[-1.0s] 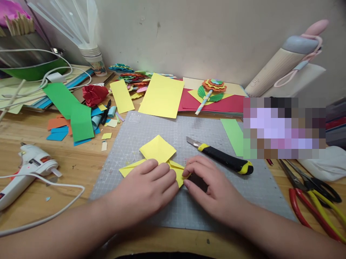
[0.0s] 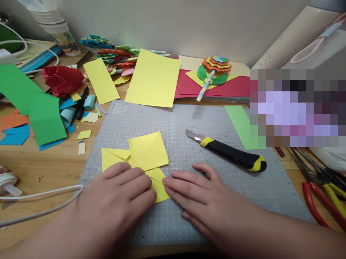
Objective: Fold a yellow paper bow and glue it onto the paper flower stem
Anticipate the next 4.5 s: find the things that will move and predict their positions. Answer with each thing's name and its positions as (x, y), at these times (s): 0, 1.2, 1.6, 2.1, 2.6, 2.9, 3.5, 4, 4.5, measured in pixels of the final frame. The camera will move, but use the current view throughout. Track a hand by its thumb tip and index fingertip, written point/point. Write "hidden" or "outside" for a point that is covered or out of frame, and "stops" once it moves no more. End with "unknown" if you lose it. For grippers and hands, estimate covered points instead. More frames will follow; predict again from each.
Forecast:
left hand: (152, 198)/(150, 206) (156, 179)/(155, 187) (165, 184)/(159, 193) (164, 181)/(157, 192) stops
right hand: (185, 208)/(163, 195) (196, 223)/(172, 211) (192, 213)/(173, 206) (200, 228)/(178, 218) (194, 213)/(180, 211) (193, 213)/(179, 214) (199, 223)/(187, 221) (192, 219)/(181, 217) (209, 238)/(195, 230)

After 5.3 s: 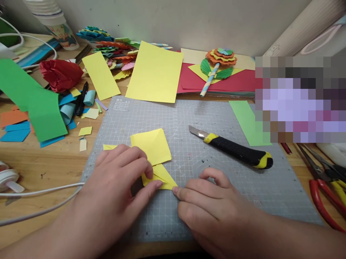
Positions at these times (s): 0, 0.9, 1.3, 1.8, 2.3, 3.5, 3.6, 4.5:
left hand: (158, 179)/(150, 183) (151, 176)/(144, 187) (155, 180)/(160, 186) (154, 186)/(156, 191) (160, 214)/(164, 200) (140, 201)/(159, 180) (139, 199)/(160, 178) (137, 203)/(155, 181)
right hand: (190, 215)/(180, 215) (191, 214)/(175, 220) (193, 211)/(176, 219) (189, 207)/(175, 208) (186, 206)/(167, 196) (188, 203)/(174, 203) (189, 207)/(178, 204) (192, 225)/(186, 228)

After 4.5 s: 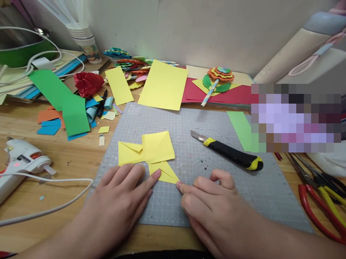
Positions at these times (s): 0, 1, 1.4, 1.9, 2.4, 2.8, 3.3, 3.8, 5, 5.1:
folded yellow paper bow: (152, 158) (153, 162) (163, 154) (184, 163) (186, 165) (186, 166) (175, 150) (175, 151) (177, 154) (178, 154)
black and yellow utility knife: (227, 151) (227, 151) (227, 151) (227, 151) (225, 134) (230, 141) stops
left hand: (146, 190)/(161, 174) (137, 165)/(144, 160) (142, 160)/(143, 162) (175, 191)/(175, 182) (169, 183)/(172, 180) (164, 186)/(176, 183) (171, 182)/(171, 175) (166, 172)/(170, 172) (159, 180)/(164, 182) (155, 183)/(161, 188)
right hand: (191, 209)/(186, 211) (188, 188)/(180, 185) (194, 182)/(186, 176) (187, 189)/(182, 191) (220, 139)/(224, 130) (193, 201)/(190, 205) (191, 186)/(189, 190) (190, 178)/(183, 172) (183, 179)/(178, 182) (185, 179)/(178, 181)

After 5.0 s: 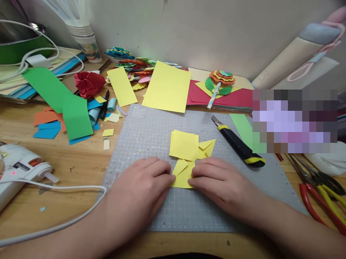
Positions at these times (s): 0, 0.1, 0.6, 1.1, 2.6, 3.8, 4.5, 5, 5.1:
left hand: (171, 184)/(175, 186) (167, 187)/(172, 192) (173, 184)/(172, 187) (174, 179)/(168, 185) (154, 199)/(174, 192) (163, 189)/(174, 189) (161, 198)/(174, 192) (164, 197)/(172, 193) (165, 198)/(173, 192)
right hand: (196, 182)/(189, 186) (198, 182)/(190, 185) (192, 171)/(196, 176) (189, 167)/(192, 173) (187, 169)/(192, 173) stops

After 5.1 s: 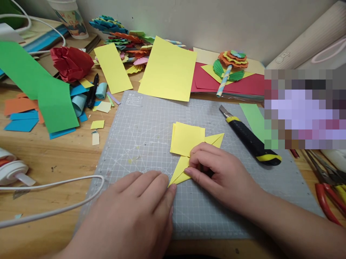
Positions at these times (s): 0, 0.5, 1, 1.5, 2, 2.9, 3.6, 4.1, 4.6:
left hand: (165, 205)/(174, 195) (163, 206)/(177, 192) (156, 201)/(169, 198) (160, 203)/(175, 194) (155, 202)/(171, 195) (167, 202)/(181, 185) (172, 203)/(177, 195) (167, 208)/(171, 198) (169, 204)/(172, 196)

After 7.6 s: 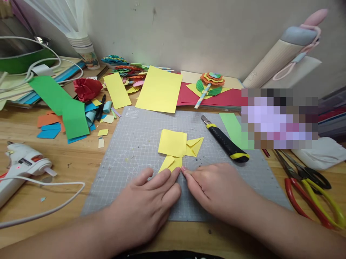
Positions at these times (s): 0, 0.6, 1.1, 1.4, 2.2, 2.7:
folded yellow paper bow: (177, 153) (177, 153) (177, 153) (177, 152) (179, 139) (182, 150)
left hand: (172, 200)/(178, 188) (153, 211)/(162, 202) (152, 170)/(155, 159) (165, 144)/(163, 128) (158, 144)/(151, 129) (171, 152)/(173, 148)
right hand: (186, 173)/(192, 188) (187, 173)/(199, 191) (185, 175)/(189, 182) (184, 173)/(188, 179) (198, 146)/(200, 121) (186, 153)/(180, 152)

